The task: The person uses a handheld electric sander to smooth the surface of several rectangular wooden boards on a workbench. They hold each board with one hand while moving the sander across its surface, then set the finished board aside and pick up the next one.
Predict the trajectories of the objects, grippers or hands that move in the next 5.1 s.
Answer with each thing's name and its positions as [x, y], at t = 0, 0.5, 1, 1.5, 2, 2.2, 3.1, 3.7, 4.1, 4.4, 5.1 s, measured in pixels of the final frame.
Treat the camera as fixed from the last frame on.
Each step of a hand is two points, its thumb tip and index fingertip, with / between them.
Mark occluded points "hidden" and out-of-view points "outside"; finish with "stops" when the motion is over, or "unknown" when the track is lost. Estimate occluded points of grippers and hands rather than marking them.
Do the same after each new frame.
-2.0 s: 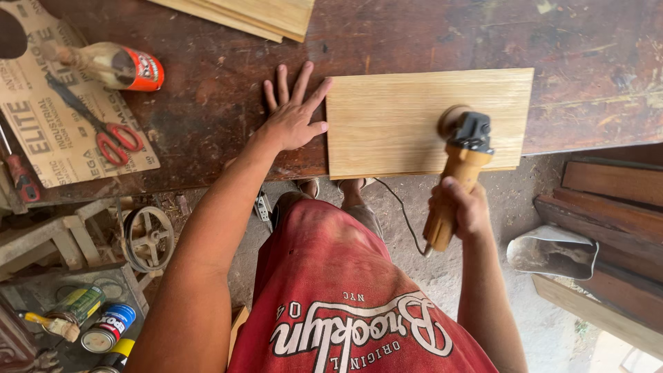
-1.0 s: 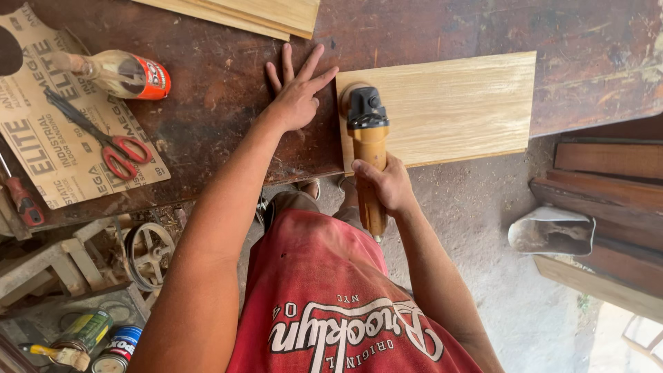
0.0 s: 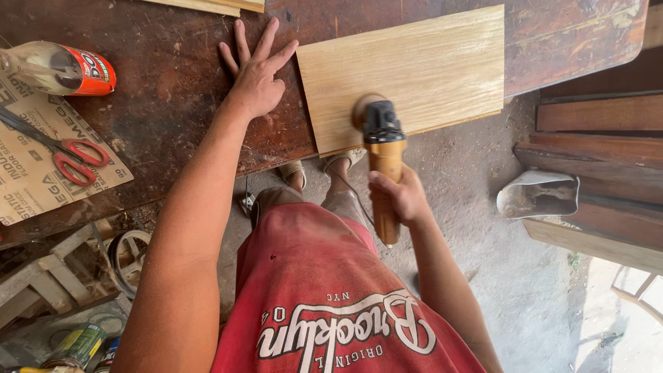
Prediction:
yellow and black electric sander: [384, 161] [385, 171] [440, 162] [420, 143] [457, 116] [451, 119] [480, 87] [361, 112] [374, 106] [458, 92] [603, 143]
light rectangular wooden board: [404, 80] [404, 80] [410, 81] [427, 93] [459, 116] [469, 102] [430, 92] [415, 89] [404, 94] [405, 97] [436, 97]
left hand: [271, 85]/[296, 47] [268, 85]/[290, 46] [346, 121]/[336, 69] [361, 116]/[343, 61] [372, 134]/[354, 77] [373, 124]/[356, 66] [366, 121]/[348, 66] [340, 153]/[323, 121] [335, 175]/[336, 140] [340, 172]/[333, 137] [328, 146]/[350, 117]
right hand: [371, 176]/[376, 172] [372, 188]/[373, 180] [429, 167]/[428, 167] [410, 160]/[415, 157] [455, 131]/[446, 135] [447, 132]/[440, 134] [468, 90]/[461, 103] [351, 128]/[356, 128] [366, 119]/[371, 121] [448, 100]/[448, 105] [594, 162]/[575, 145]

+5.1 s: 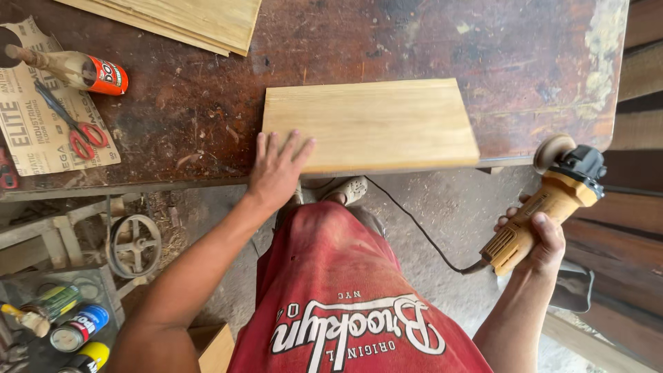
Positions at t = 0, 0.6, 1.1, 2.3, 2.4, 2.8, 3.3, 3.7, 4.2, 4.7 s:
yellow and black electric sander: [549, 202] [434, 212] [289, 185] [461, 133] [462, 144] [392, 174] [308, 163] [365, 153] [462, 144] [451, 151]
light rectangular wooden board: [368, 126] [357, 86] [353, 81] [357, 82] [345, 87] [384, 69] [376, 74] [375, 69] [384, 72] [388, 69]
left hand: [288, 161]/[312, 138] [298, 71]/[284, 69] [288, 96]/[287, 51] [286, 97]/[284, 51] [280, 96]/[255, 42] [294, 77]/[281, 31] [293, 70]/[289, 19] [300, 80]/[289, 26] [302, 82]/[293, 29] [308, 90]/[295, 32]
right hand: [536, 219]/[526, 201] [418, 235]/[417, 219] [277, 207]/[288, 189] [445, 149]/[444, 148] [450, 157]/[447, 153] [378, 196]/[381, 189] [295, 176]/[305, 168] [350, 161]/[357, 167] [449, 149]/[450, 154] [437, 161]/[441, 160]

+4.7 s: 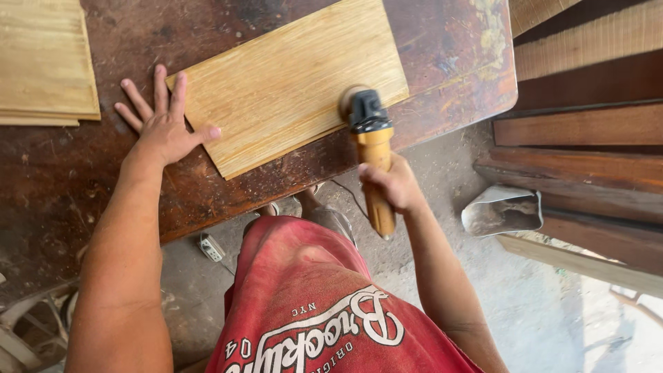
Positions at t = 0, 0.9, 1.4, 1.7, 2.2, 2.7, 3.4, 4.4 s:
yellow and black electric sander: [374, 154] [399, 132] [402, 127] [314, 163] [279, 184] [246, 189] [283, 176] [257, 192]
light rectangular wooden board: [292, 85] [284, 77] [281, 81] [285, 82] [275, 86] [266, 87] [273, 86] [266, 86]
left hand: [218, 131]/[181, 74] [221, 131]/[175, 69] [215, 133]/[168, 72] [204, 128]/[169, 75] [197, 119]/[151, 67] [191, 116]/[150, 65] [204, 136]/[151, 66] [202, 124]/[150, 63]
right hand: [364, 168]/[368, 164] [386, 139]/[386, 142] [388, 137]/[389, 139] [300, 178]/[308, 173] [266, 198]/[274, 196] [233, 206]/[245, 203] [273, 188]/[281, 185] [244, 204]/[254, 198]

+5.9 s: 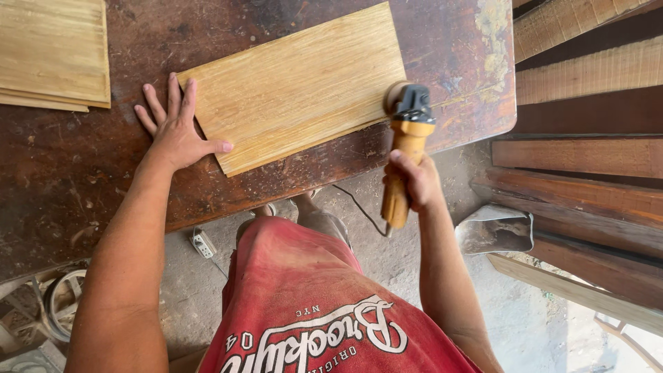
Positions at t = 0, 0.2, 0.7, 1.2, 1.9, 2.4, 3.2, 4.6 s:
yellow and black electric sander: [407, 149] [381, 158] [394, 147] [346, 178] [246, 211] [268, 200] [393, 142] [389, 120]
light rectangular wooden board: [298, 89] [300, 83] [298, 86] [303, 93] [277, 96] [282, 94] [293, 89] [289, 79]
left hand: [231, 153]/[189, 80] [233, 149]/[188, 77] [232, 143]/[189, 76] [215, 126]/[197, 80] [203, 123]/[187, 81] [216, 146]/[184, 81] [225, 156]/[192, 78] [229, 151]/[189, 75]
right hand: [396, 155]/[396, 156] [369, 168]/[372, 167] [386, 154]/[389, 153] [334, 188]/[336, 187] [229, 223]/[241, 218] [252, 212]/[263, 208] [377, 148]/[379, 150] [376, 125]/[377, 128]

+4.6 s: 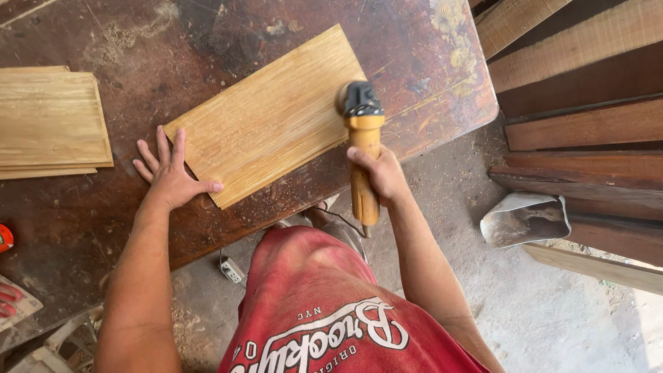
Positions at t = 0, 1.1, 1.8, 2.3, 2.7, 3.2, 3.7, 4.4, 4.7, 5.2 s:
yellow and black electric sander: [364, 145] [309, 190] [235, 218] [304, 181] [361, 154] [270, 209] [217, 221] [310, 165] [353, 144] [321, 175]
light rectangular wooden board: [269, 116] [265, 123] [250, 135] [256, 135] [265, 132] [262, 133] [252, 135] [263, 128] [269, 125] [274, 121]
left hand: [222, 192]/[178, 128] [193, 163]/[176, 129] [182, 165]/[175, 134] [201, 182]/[175, 133] [204, 180]/[181, 133] [183, 163]/[160, 127] [174, 155]/[157, 124] [207, 180]/[161, 124] [210, 178]/[164, 122] [212, 172]/[163, 118]
right hand: [350, 152]/[355, 153] [299, 200]/[306, 201] [225, 232]/[237, 229] [293, 189]/[302, 192] [350, 161]/[355, 161] [262, 226]/[270, 219] [209, 237]/[224, 229] [300, 175]/[308, 175] [343, 153]/[349, 153] [313, 188]/[320, 184]

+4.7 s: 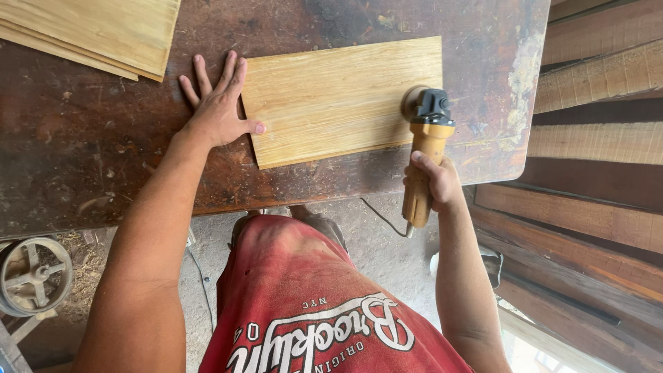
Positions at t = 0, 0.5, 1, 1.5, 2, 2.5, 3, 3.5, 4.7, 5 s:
yellow and black electric sander: [427, 149] [390, 167] [408, 177] [308, 195] [288, 180] [342, 161] [322, 188] [290, 175] [436, 145] [391, 149]
light rectangular wooden board: [344, 103] [349, 100] [346, 113] [353, 116] [340, 115] [341, 111] [342, 117] [336, 117] [336, 113] [336, 112]
left hand: [264, 133]/[240, 59] [271, 128]/[243, 55] [302, 120]/[280, 54] [257, 89]/[257, 65] [251, 89]/[255, 69] [250, 87]/[254, 68] [251, 88]/[255, 69] [248, 88]/[253, 67] [255, 109]/[242, 61] [257, 102]/[244, 61]
right hand: [416, 154]/[416, 156] [380, 178]/[382, 175] [398, 190]/[399, 186] [297, 216]/[306, 202] [273, 192]/[284, 192] [329, 168]/[332, 172] [311, 206]/[317, 197] [275, 186]/[285, 186] [427, 148]/[425, 152] [382, 155]/[383, 159]

